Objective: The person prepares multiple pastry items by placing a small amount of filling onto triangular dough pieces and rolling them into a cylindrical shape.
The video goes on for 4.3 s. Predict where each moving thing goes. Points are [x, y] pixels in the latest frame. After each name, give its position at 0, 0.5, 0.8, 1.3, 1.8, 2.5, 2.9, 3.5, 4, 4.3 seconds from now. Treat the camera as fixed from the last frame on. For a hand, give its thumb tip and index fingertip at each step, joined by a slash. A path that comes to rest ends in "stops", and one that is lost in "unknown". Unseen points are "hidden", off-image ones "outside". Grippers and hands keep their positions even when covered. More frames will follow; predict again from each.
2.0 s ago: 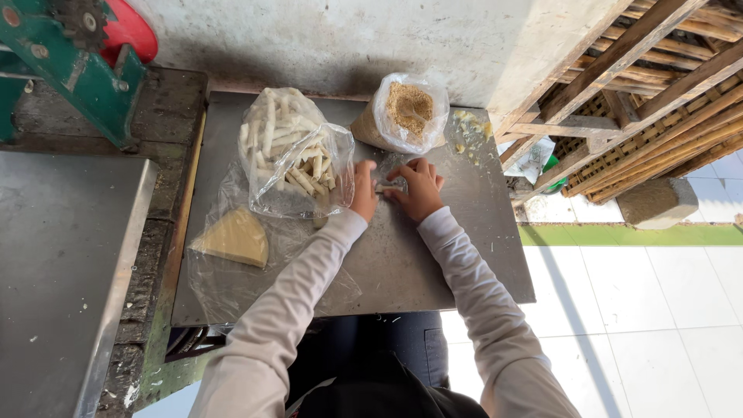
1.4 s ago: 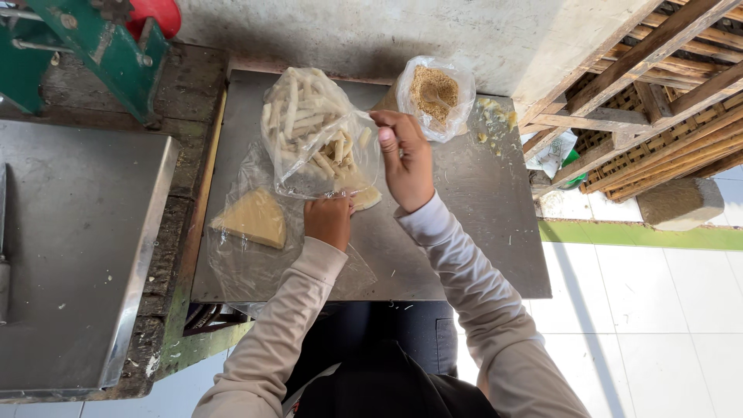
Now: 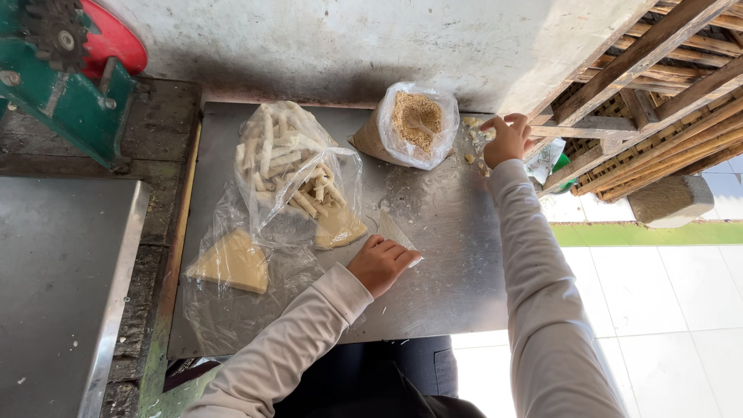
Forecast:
triangular dough wrapper: [396, 238] [394, 234] [396, 238] [399, 255] stops
clear plastic spoon: hidden hidden hidden hidden hidden hidden [423, 115] [431, 122] [444, 124] [419, 231]
left hand: [408, 263]/[418, 255] [409, 266]/[419, 257] [407, 275]/[422, 267] [389, 264]/[378, 242] [389, 264]/[377, 242] [388, 266]/[378, 245] [385, 265]/[379, 245] [379, 262]/[379, 244] stops
right hand: [497, 149]/[480, 132] [491, 151]/[474, 127] [497, 146]/[483, 129] [431, 233]/[401, 227] [431, 230]/[396, 220] [449, 183]/[453, 168] [432, 113]/[437, 113] [452, 104]/[444, 111] [492, 117]/[478, 124] [461, 212]/[449, 219]

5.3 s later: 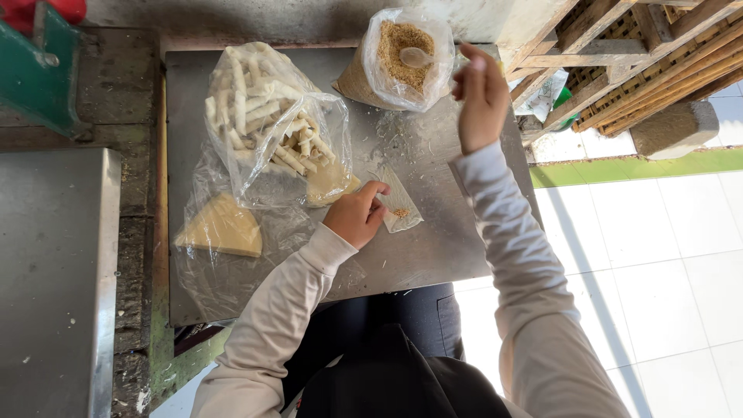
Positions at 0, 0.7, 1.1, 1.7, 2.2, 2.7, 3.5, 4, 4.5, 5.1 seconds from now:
triangular dough wrapper: [398, 204] [399, 202] [396, 198] [394, 197] [390, 195] [393, 199] [391, 196] [389, 192] [385, 169] [389, 154]
left hand: [385, 210]/[386, 192] [392, 217]/[391, 192] [393, 215]/[394, 192] [384, 221]/[396, 207] [386, 209]/[387, 194] [388, 216]/[391, 206] [386, 198]/[380, 185] [383, 186]/[383, 178] [378, 163]/[365, 132] [388, 159]/[386, 139]
right hand: [477, 61]/[463, 50] [420, 221]/[426, 213] [407, 216]/[407, 207] [400, 220]/[397, 211] [397, 210]/[396, 204] [406, 212]/[404, 205] [398, 197]/[402, 193] [395, 191]/[398, 185] [388, 161]/[398, 147] [410, 130]/[414, 130]

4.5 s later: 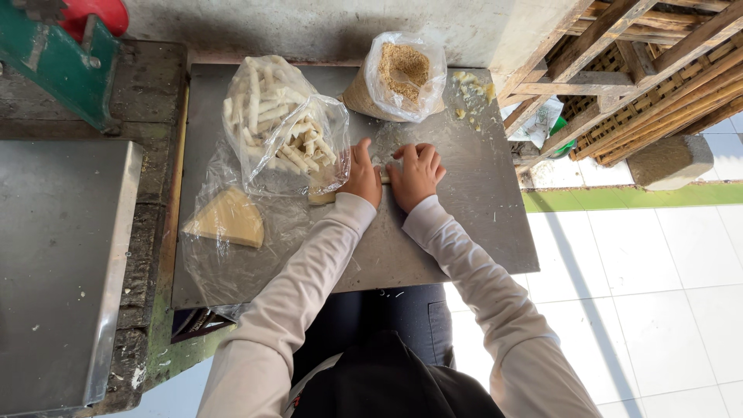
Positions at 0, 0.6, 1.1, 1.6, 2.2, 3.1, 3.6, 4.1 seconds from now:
left hand: [378, 171]/[367, 142] [388, 169]/[386, 150] [311, 132]/[300, 110] [321, 207]/[313, 193] [310, 202]/[306, 188] [380, 209]/[382, 187] [387, 210]/[381, 174] [396, 203]/[396, 176]
right hand: [387, 169]/[397, 156] [407, 140]/[411, 141] [381, 164]/[383, 160] [331, 193]/[323, 185] [355, 158]/[351, 151] [486, 114]/[471, 97] [489, 101]/[471, 88] [476, 124]/[472, 113]

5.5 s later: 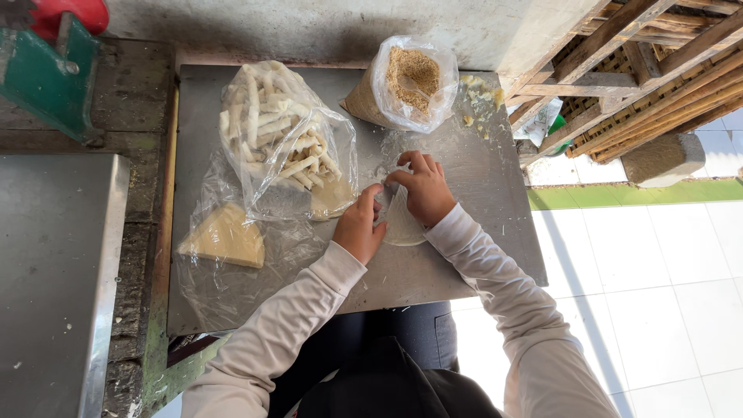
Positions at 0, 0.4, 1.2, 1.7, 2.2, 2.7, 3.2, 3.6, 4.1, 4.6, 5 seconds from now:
clear plastic spoon: hidden hidden hidden [424, 92] [429, 86] [430, 83] [437, 188] [417, 220] [427, 230] [439, 83] hidden
left hand: [385, 226]/[379, 187] [388, 226]/[382, 188] [387, 224]/[383, 190] [392, 231]/[388, 202] [390, 226]/[383, 194] [389, 226]/[379, 196] [387, 226]/[379, 194] [387, 227]/[378, 197] [387, 224]/[379, 196] [389, 229]/[387, 198] [398, 228]/[393, 196]
right hand: [414, 190]/[389, 183] [434, 199]/[405, 190] [439, 195]/[410, 184] [433, 96]/[438, 90] [449, 81]/[444, 83] [472, 84]/[456, 85] [480, 188]/[467, 188] [453, 220]/[439, 220] [462, 238]/[454, 237] [480, 90]/[466, 83] [432, 205]/[443, 194]

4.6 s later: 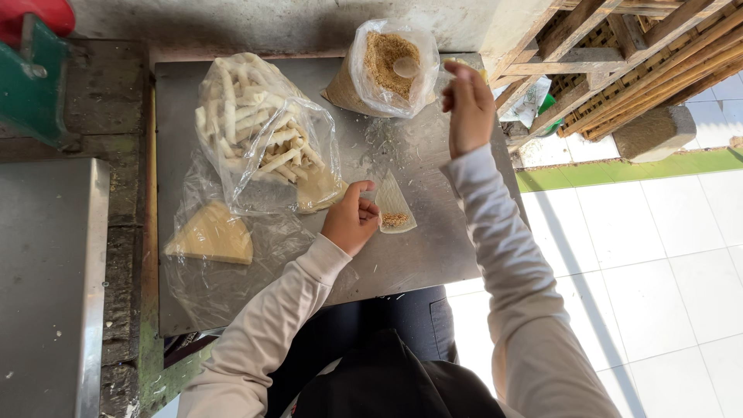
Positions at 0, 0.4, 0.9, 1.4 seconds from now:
right hand: [460, 73]/[445, 67] [419, 193]/[428, 181] [413, 225]/[416, 222] [411, 224]/[415, 223]

